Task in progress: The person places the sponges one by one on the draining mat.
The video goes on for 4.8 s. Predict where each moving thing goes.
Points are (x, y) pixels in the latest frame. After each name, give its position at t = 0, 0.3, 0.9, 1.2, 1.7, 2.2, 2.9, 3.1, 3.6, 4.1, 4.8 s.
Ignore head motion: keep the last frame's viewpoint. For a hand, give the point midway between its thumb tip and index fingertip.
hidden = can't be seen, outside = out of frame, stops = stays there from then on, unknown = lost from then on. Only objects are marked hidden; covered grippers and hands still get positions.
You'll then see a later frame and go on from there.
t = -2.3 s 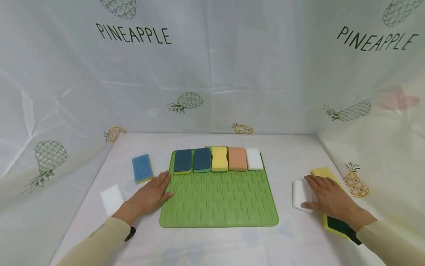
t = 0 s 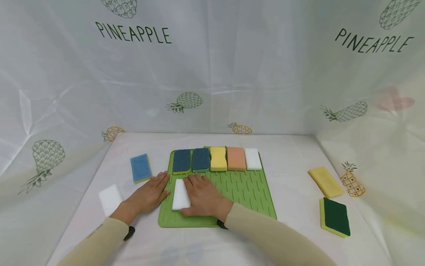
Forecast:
dark green and yellow sponge: (335, 217) (335, 217) (335, 217) (335, 217) (335, 217) (335, 217) (335, 217) (335, 217) (337, 214) (336, 215) (298, 188)
right hand: (181, 197) (178, 198) (176, 199) (176, 200) (181, 195) (214, 181) (284, 187) (305, 197) (340, 223) (341, 219) (301, 191)

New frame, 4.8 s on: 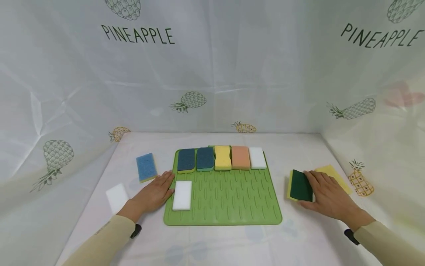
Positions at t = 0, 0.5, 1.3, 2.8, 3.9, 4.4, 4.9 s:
dark green and yellow sponge: (301, 186) (258, 175) (220, 181) (204, 193) stops
right hand: (306, 190) (261, 177) (220, 183) (203, 195) (203, 196) (223, 183) (294, 172)

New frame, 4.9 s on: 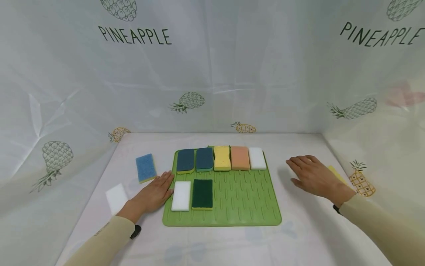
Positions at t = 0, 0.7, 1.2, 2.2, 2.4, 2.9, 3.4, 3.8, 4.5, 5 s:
orange and yellow sponge: (336, 175) (336, 175) (334, 183) (339, 184) (338, 186) (335, 186) (335, 186) (331, 178) (293, 167) (275, 173)
right hand: (293, 172) (340, 179) (336, 180) (348, 182) (347, 186) (341, 185) (344, 185) (339, 181) (301, 167) (283, 174)

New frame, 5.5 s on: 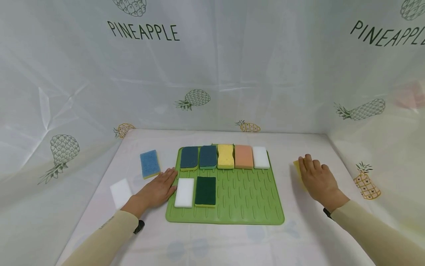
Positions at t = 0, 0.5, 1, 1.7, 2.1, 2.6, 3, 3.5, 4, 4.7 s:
orange and yellow sponge: (299, 170) (288, 175) (290, 178) (290, 175) (291, 174) (297, 164) (287, 162) (272, 164) (251, 174) (230, 190)
right hand: (309, 170) (294, 179) (297, 180) (296, 176) (296, 176) (303, 167) (293, 165) (277, 166) (254, 177) (231, 191)

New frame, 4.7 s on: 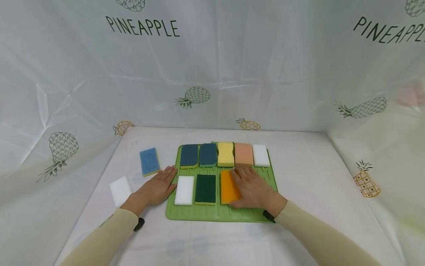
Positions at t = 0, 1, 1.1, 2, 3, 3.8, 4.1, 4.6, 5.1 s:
light blue and yellow sponge: (149, 162) (149, 162) (149, 162) (149, 162) (152, 161) (150, 160) (150, 160) (170, 151) (217, 165)
right hand: (231, 189) (228, 191) (228, 192) (271, 181) (274, 186) stops

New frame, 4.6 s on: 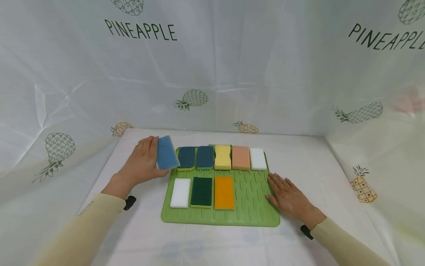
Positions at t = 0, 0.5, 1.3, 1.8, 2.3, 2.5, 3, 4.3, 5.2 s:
light blue and yellow sponge: (167, 153) (213, 168) (249, 190) (248, 194) (248, 194) (248, 194) (247, 194) stops
left hand: (160, 156) (211, 169) (250, 192) (249, 196) unknown

